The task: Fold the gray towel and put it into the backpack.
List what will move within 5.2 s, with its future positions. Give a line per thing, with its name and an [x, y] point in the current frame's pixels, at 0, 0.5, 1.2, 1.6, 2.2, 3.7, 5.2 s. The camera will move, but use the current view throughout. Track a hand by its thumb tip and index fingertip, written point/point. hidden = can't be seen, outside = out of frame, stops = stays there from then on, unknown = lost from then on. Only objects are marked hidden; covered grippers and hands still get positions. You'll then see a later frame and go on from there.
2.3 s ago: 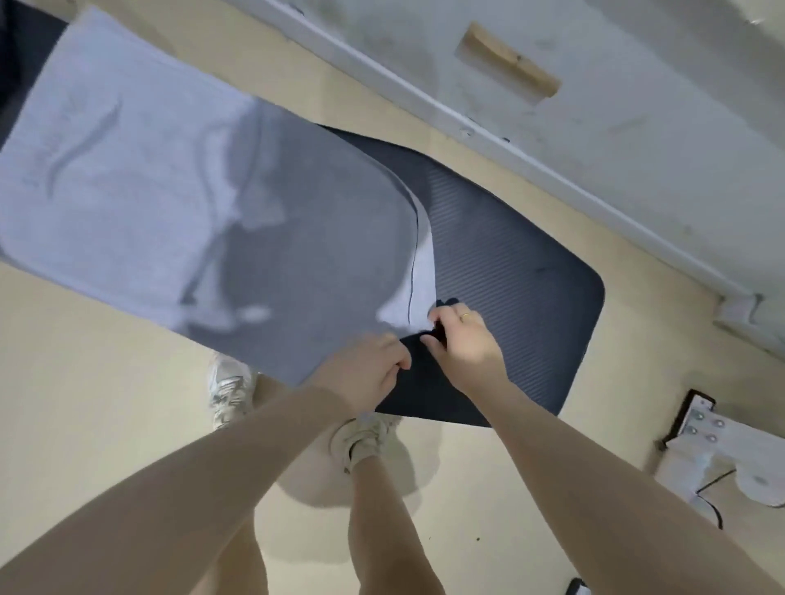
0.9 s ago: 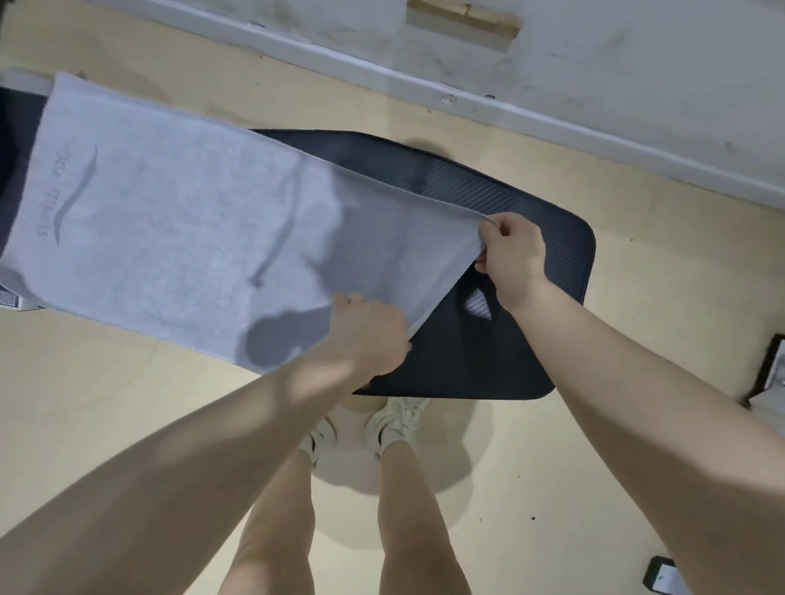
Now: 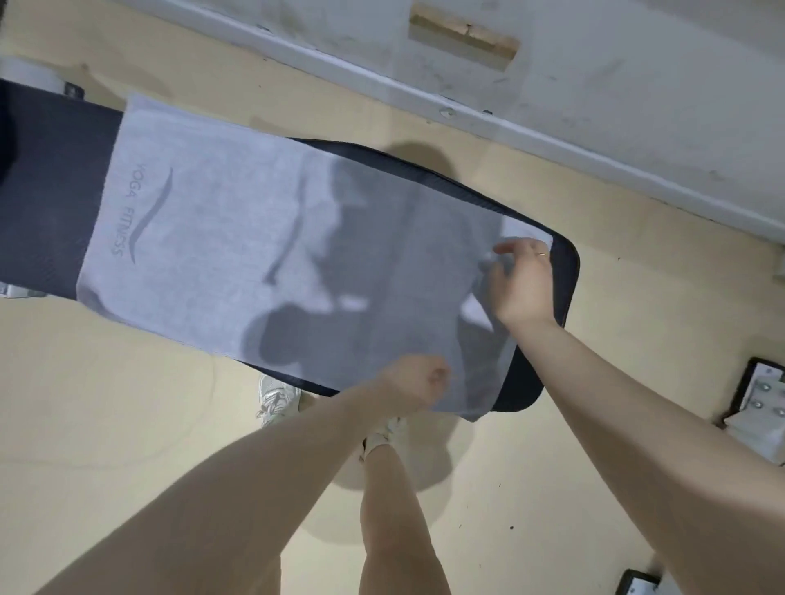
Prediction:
gray towel: [313, 258] [273, 270] [219, 272] [134, 242] [209, 257] [303, 290] [298, 264]
left hand: [441, 373]/[446, 371] [74, 258]/[86, 249] [65, 263]/[47, 276] outside [90, 259]/[76, 271] [284, 165]/[280, 163] [157, 318]/[167, 303]
right hand: [502, 262]/[498, 248] [173, 202]/[167, 204] [98, 219]/[95, 219] [44, 43]/[50, 41] [196, 139]/[211, 148] [436, 260]/[440, 262] [380, 392]/[367, 372]

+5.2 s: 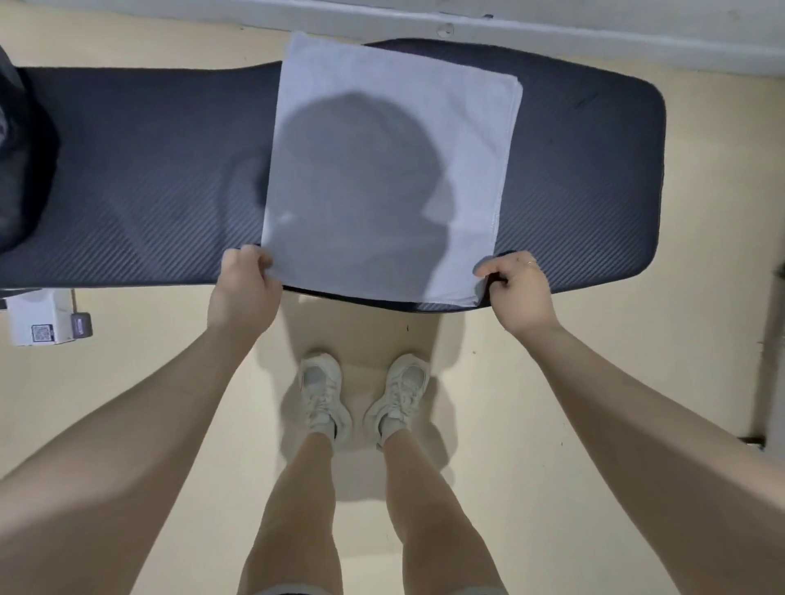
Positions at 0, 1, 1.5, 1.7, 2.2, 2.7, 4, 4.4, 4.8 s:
gray towel: [386, 178] [387, 199] [389, 222] [394, 191] [392, 179] [372, 173] [380, 177] [403, 171] [373, 161]
left hand: [261, 271]/[262, 257] [286, 281]/[283, 290] [232, 277]/[244, 268] [246, 258]/[254, 216] [284, 96]/[287, 123] [324, 143]/[325, 108] [418, 253]/[430, 202] [485, 146]/[498, 147] [410, 173]/[406, 162]
right hand: [507, 285]/[484, 273] [478, 303]/[484, 306] [526, 316]/[529, 313] [536, 280]/[534, 266] [514, 150]/[511, 167] [400, 178]/[404, 153] [476, 217]/[481, 219] [472, 181]/[480, 139] [423, 191]/[412, 135]

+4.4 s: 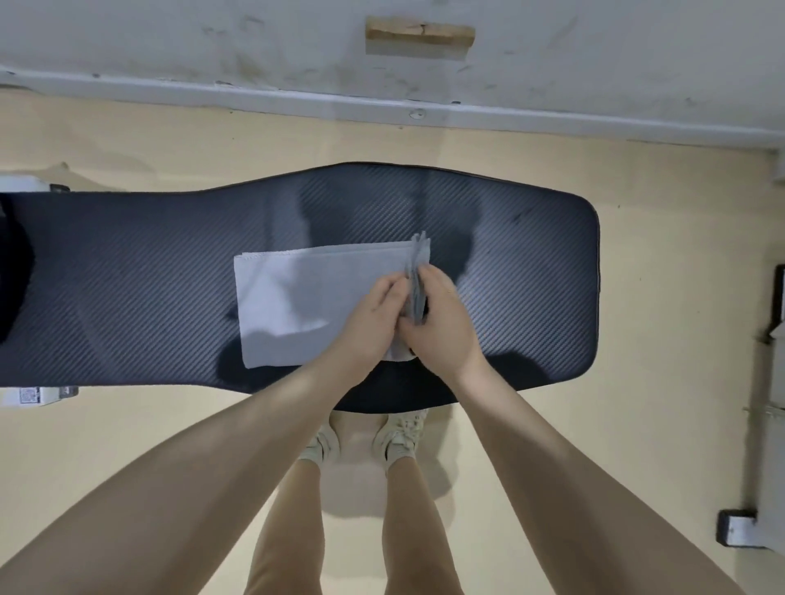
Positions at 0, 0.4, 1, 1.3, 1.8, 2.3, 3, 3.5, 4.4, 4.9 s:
gray towel: [331, 301] [306, 286] [313, 301] [275, 291] [277, 285] [270, 306] [218, 335] outside outside outside
left hand: [406, 281]/[421, 278] [343, 294]/[343, 281] [253, 303]/[227, 287] [227, 286]/[224, 286] [300, 338]/[308, 316] [284, 376]/[273, 328] [186, 340]/[189, 325] outside outside outside
right hand: [397, 308]/[409, 264] [352, 316]/[343, 264] [340, 350]/[353, 290] [311, 334]/[307, 275] [326, 280]/[317, 243] [304, 339]/[276, 285] [246, 360]/[234, 304] outside outside outside

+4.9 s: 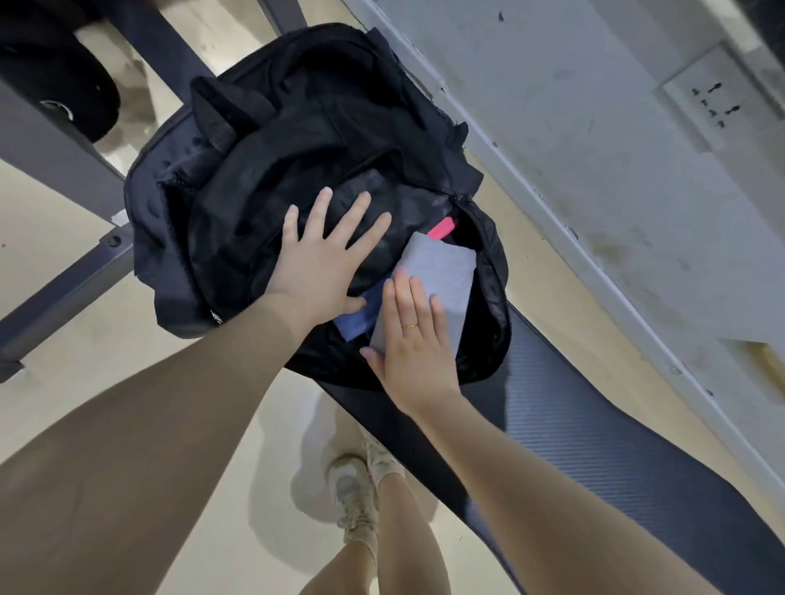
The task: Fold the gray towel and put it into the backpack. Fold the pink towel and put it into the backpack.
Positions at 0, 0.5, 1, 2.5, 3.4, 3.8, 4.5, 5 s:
gray towel: [432, 285] [452, 257] [441, 294] stops
left hand: [370, 292]/[387, 205] [377, 286]/[391, 206] [86, 461]/[133, 350] unknown
right hand: [371, 349]/[394, 285] [385, 303]/[419, 232] [309, 352]/[331, 310] unknown

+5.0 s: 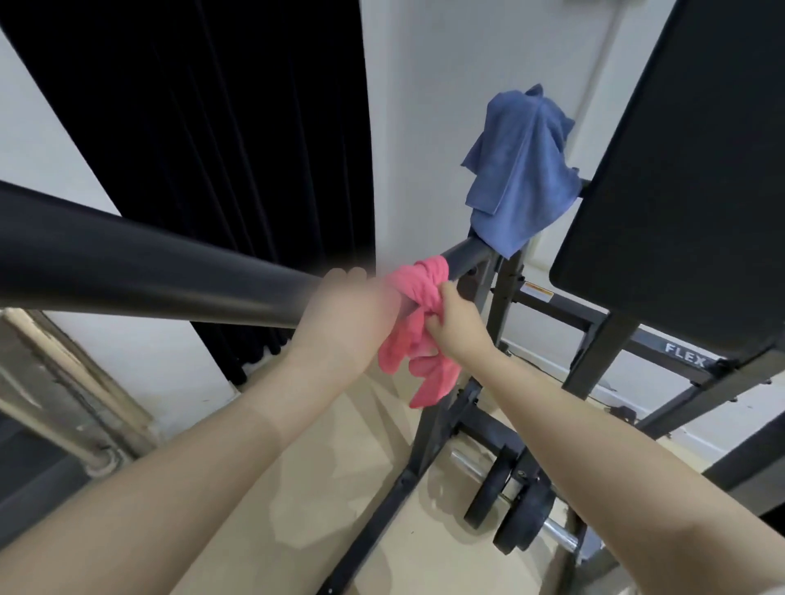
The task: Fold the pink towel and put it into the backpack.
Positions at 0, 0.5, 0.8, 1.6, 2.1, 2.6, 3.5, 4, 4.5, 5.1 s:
pink towel: [420, 329] [476, 503] outside hidden hidden hidden hidden outside outside outside
left hand: [363, 317]/[363, 317] [376, 481]/[368, 468] outside unknown
right hand: [436, 312]/[438, 307] [468, 556]/[494, 568] outside unknown

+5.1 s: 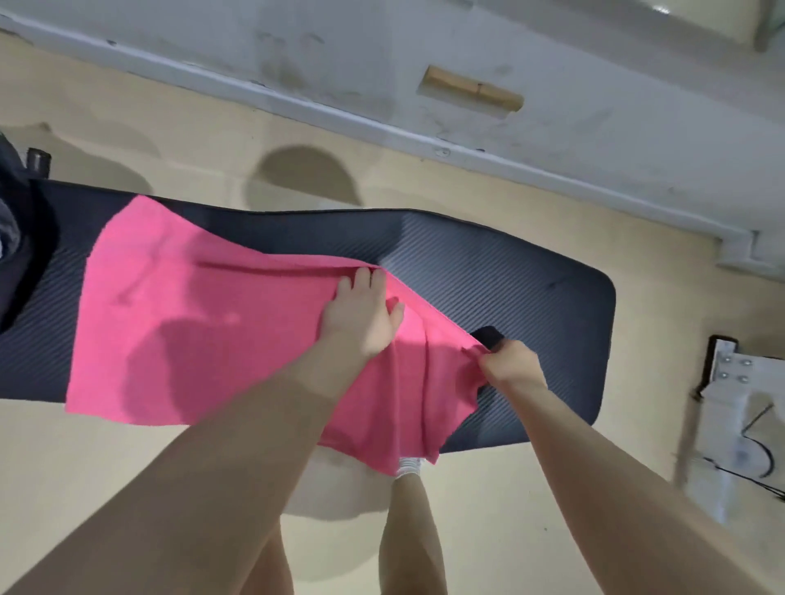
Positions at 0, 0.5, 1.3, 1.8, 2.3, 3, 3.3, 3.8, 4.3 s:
pink towel: [270, 331] [332, 318] [335, 342] [255, 356] [234, 350] [221, 338] [285, 346] [366, 339] [388, 340]
left hand: [398, 297]/[377, 271] [419, 299]/[385, 253] [149, 353]/[129, 320] [103, 372]/[109, 395] [62, 354]/[57, 351] [54, 355]/[49, 360] [199, 372]/[178, 389] [426, 420]/[424, 428] [400, 307]/[401, 301]
right hand: [471, 347]/[483, 355] [549, 271]/[550, 268] [238, 312]/[237, 304] [133, 314]/[100, 312] [121, 264]/[122, 266] [164, 186]/[180, 190] [295, 220]/[297, 248] [473, 298]/[466, 287] [498, 293]/[500, 295]

